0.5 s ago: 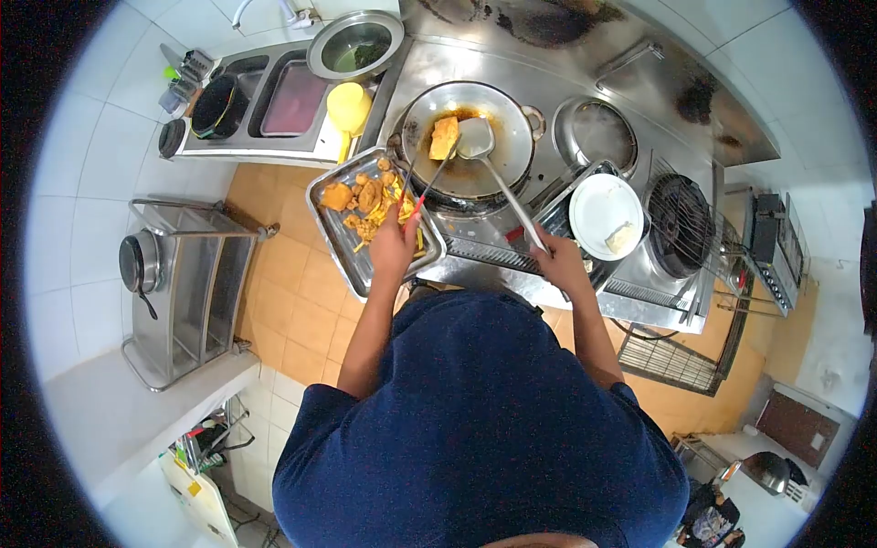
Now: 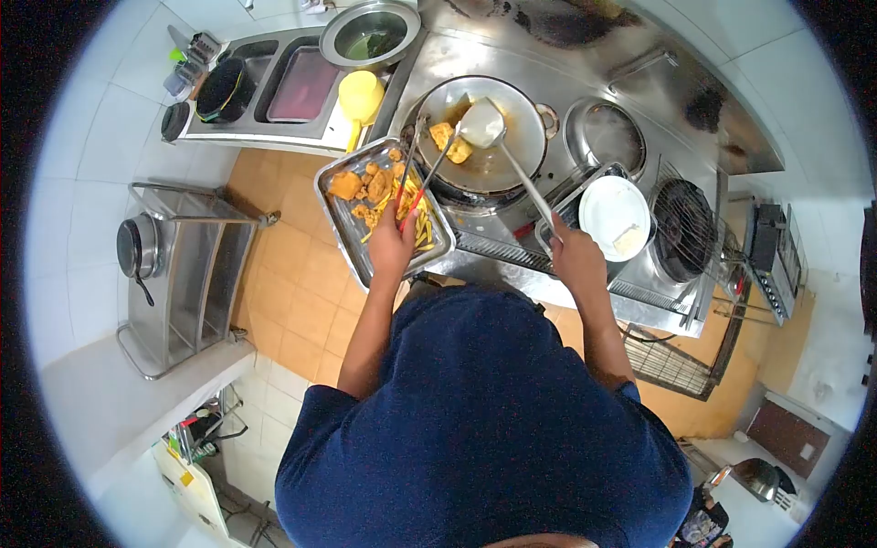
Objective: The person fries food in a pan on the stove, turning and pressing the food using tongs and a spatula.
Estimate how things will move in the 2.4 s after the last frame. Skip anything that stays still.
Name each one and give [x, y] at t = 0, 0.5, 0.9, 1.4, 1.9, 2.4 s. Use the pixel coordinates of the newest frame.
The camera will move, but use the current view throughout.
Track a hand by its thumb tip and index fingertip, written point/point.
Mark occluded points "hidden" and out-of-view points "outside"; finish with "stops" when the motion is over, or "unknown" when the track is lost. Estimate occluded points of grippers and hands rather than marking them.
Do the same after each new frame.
red-handled metal tongs: [415, 175] [435, 182] [439, 180] stops
long metal spatula: [513, 162] [503, 183] [505, 181] [509, 185] [506, 183] [506, 176]
golden fried food piece: [451, 141] [474, 127] [477, 121] [481, 125] [478, 125] [480, 154]
left hand: [415, 212]/[395, 201] [432, 213]/[413, 202] stops
right hand: [555, 245]/[557, 219] [533, 253]/[535, 231] [534, 248]/[536, 225] [540, 248]/[541, 225] [537, 252]/[539, 229] [540, 245]/[541, 221]

